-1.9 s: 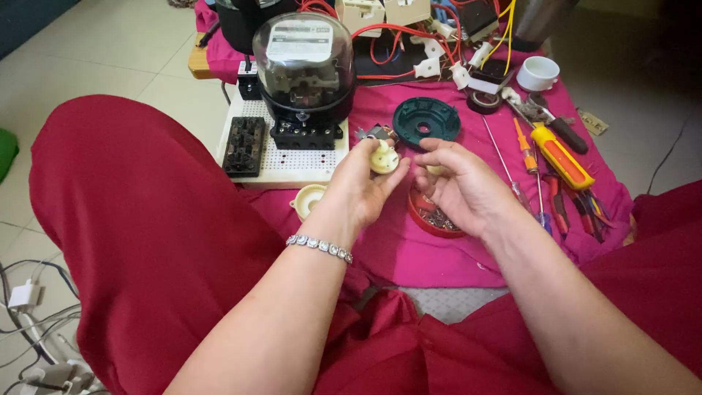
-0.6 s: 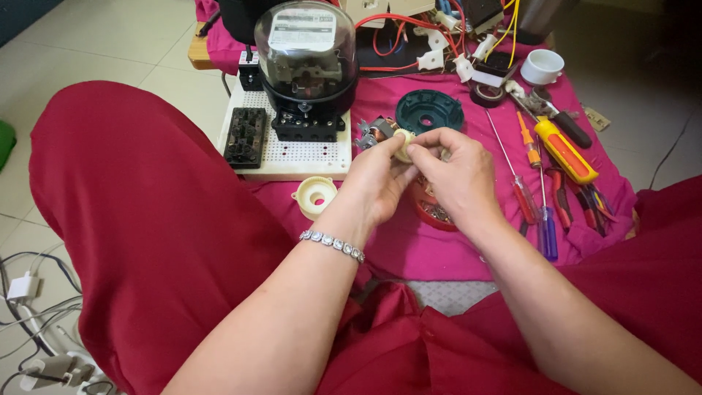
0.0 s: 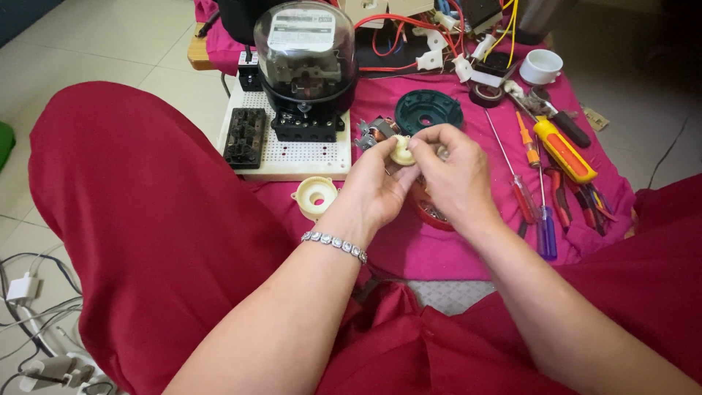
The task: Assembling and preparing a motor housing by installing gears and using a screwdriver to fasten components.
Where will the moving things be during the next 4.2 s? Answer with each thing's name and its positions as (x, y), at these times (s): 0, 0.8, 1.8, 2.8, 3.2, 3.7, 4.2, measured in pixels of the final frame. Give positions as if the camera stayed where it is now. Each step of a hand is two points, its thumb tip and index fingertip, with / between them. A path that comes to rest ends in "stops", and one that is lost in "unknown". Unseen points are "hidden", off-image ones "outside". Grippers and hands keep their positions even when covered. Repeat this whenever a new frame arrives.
cream plastic gear carrier disc: (403, 151) (409, 146) (417, 160) (413, 160) (410, 160) (326, 114) (285, 122)
small cream gear: (442, 151) hidden (453, 154) (451, 164) (448, 168) hidden hidden
small cream gear: (401, 142) (412, 146) hidden (431, 138) (425, 145) (431, 162) hidden
left hand: (390, 135)/(402, 142) (397, 127)/(407, 136) (405, 139)/(419, 150) (401, 141)/(411, 150) (397, 140)/(410, 148) (301, 103)/(314, 111) (257, 109)/(270, 126)
right hand: (415, 147)/(412, 144) (405, 158)/(418, 147) (417, 164)/(419, 143) (433, 140)/(427, 123) (423, 140)/(416, 129) (428, 167)/(427, 153) (340, 148)/(336, 140)

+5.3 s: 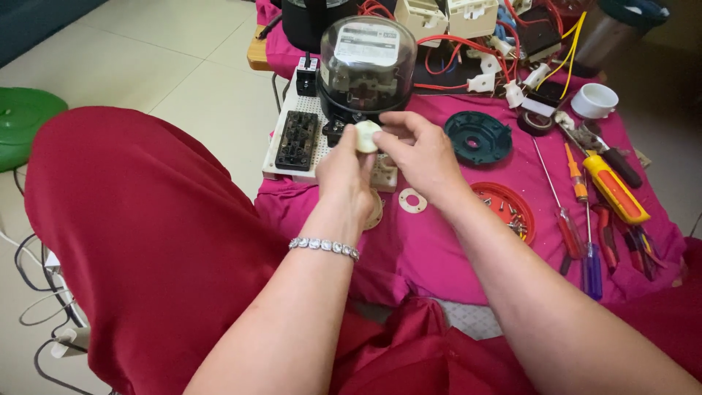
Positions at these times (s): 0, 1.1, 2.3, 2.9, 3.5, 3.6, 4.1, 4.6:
cream plastic gear carrier disc: (366, 136) (398, 170) (359, 147) (354, 148) (334, 150) stops
left hand: (347, 122)/(349, 136) (298, 147)/(293, 160) (336, 190)/(343, 188) (346, 183)/(339, 185) (333, 190)/(343, 188) (335, 190)/(341, 186) (336, 184)/(335, 183) (335, 188)/(327, 187)
right hand: (372, 138)/(378, 120) (400, 163)/(401, 150) (361, 152)/(368, 135) (365, 151)/(363, 137) (370, 178)/(366, 173) (374, 191)/(370, 186) (387, 196)/(381, 191) (391, 194)/(385, 188)

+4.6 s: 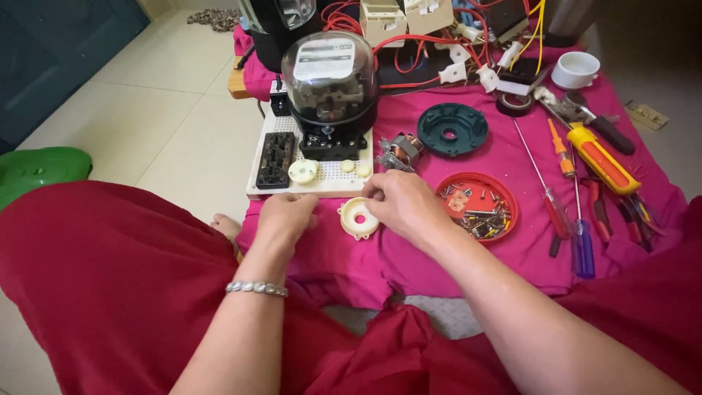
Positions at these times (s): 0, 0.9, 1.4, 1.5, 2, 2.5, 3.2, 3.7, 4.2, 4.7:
left hand: (319, 206)/(314, 205) (333, 211)/(336, 207) (319, 210)/(321, 214) (317, 208)/(315, 214) (320, 210)/(324, 215) (362, 205)/(368, 193) (323, 194)/(331, 197) (314, 205)/(318, 205) (284, 208)/(300, 196) (430, 200)/(431, 188)
right hand: (370, 205)/(365, 199) (379, 207)/(377, 204) (405, 190)/(402, 185) (408, 188)/(405, 183) (403, 191)/(400, 188) (393, 197)/(389, 192) (398, 198)/(394, 192) (400, 195)/(396, 190) (420, 183)/(417, 177) (491, 177)/(490, 170)

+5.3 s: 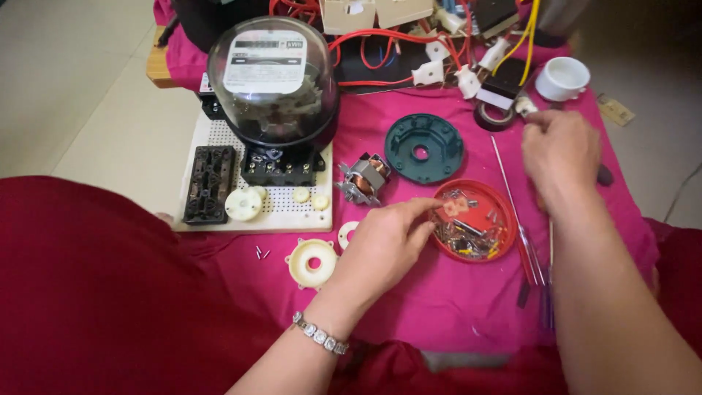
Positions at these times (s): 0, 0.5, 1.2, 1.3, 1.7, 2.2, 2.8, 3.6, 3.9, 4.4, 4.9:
crumpled white tissue: (525, 106) (475, 144) (394, 206) (392, 203) (385, 201) (390, 209) (482, 124) (461, 140) stops
small electric motor: (363, 179) (363, 179) (363, 179) (363, 179) (363, 179) (363, 179) (369, 161) (376, 157) (381, 163) (392, 172) (389, 175)
long red-handled screwdriver: (519, 223) (519, 223) (519, 223) (519, 223) (519, 223) (519, 223) (519, 223) (519, 223) (519, 223) (520, 230) (614, 389)
left hand: (430, 228)/(438, 206) (428, 241)/(438, 216) (391, 195)/(388, 183) (383, 203)/(381, 196) (378, 195)/(375, 193) (370, 189)/(363, 187) (378, 174)/(364, 136) (362, 131)/(380, 132) (372, 129)/(389, 135) (358, 126)/(384, 152) (352, 139)/(382, 144)
right hand: (539, 129)/(531, 122) (576, 108)/(580, 104) (398, 183)/(397, 182) (398, 182)/(395, 182) (385, 201)/(390, 187) (398, 207)/(402, 200) (495, 127)/(496, 124) (523, 141)/(496, 129) (572, 169)/(570, 166) (495, 220)/(508, 187) (550, 248)/(515, 231)

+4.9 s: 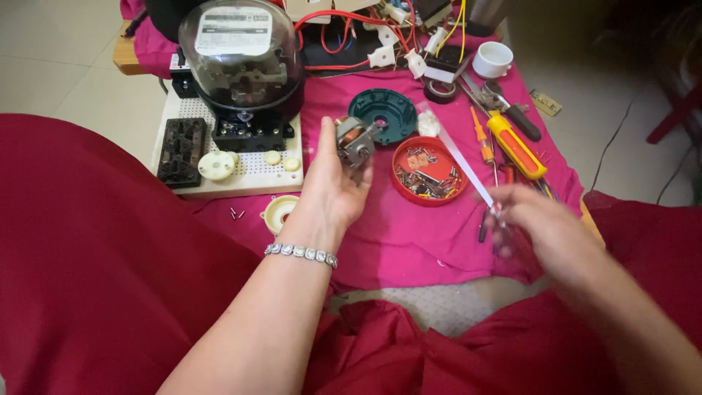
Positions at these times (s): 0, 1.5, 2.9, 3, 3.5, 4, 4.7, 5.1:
small electric motor: (354, 143) (351, 159) (349, 159) (350, 160) (342, 159) (345, 160) (354, 166) (353, 169)
long red-handled screwdriver: (490, 203) (435, 244) (426, 239) (435, 240) (434, 237) (434, 238) (425, 246) (423, 246)
left hand: (323, 120)/(352, 126) (333, 121)/(354, 134) (336, 127)/(349, 140) (337, 130)/(349, 141) (328, 122)/(341, 143) (328, 121)/(342, 140) (341, 125)/(353, 143) (342, 129)/(358, 147)
right hand: (506, 213)/(477, 202) (448, 252)/(427, 226) (429, 253)/(414, 228) (436, 256)/(426, 217) (442, 246)/(428, 220) (446, 248)/(426, 239) (433, 253)/(427, 264) (429, 245)/(413, 250)

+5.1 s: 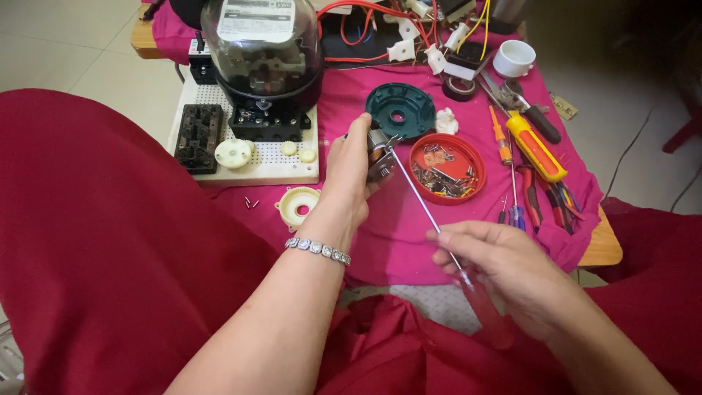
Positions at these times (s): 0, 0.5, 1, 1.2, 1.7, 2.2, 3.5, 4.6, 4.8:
small electric motor: (378, 155) (381, 156) (381, 156) (382, 157) (384, 159) (386, 160) (393, 152) (382, 143) (381, 140)
long red-handled screwdriver: (442, 237) (450, 240) (451, 240) (451, 243) (452, 246) (457, 248) (442, 195) (440, 193) (445, 187)
left hand: (361, 116)/(376, 136) (364, 118)/(376, 135) (367, 118)/(375, 134) (367, 120)/(374, 134) (369, 123)/(378, 138) (372, 123)/(379, 137) (391, 118)/(386, 129) (390, 115)/(370, 116) (388, 117)/(364, 115)
right hand: (444, 238)/(426, 242) (441, 237)/(441, 240) (448, 220)/(431, 234) (439, 230)/(433, 226) (445, 222)/(427, 227) (442, 221)/(434, 220) (415, 153)/(421, 156) (413, 149)/(420, 155) (416, 142)/(416, 151)

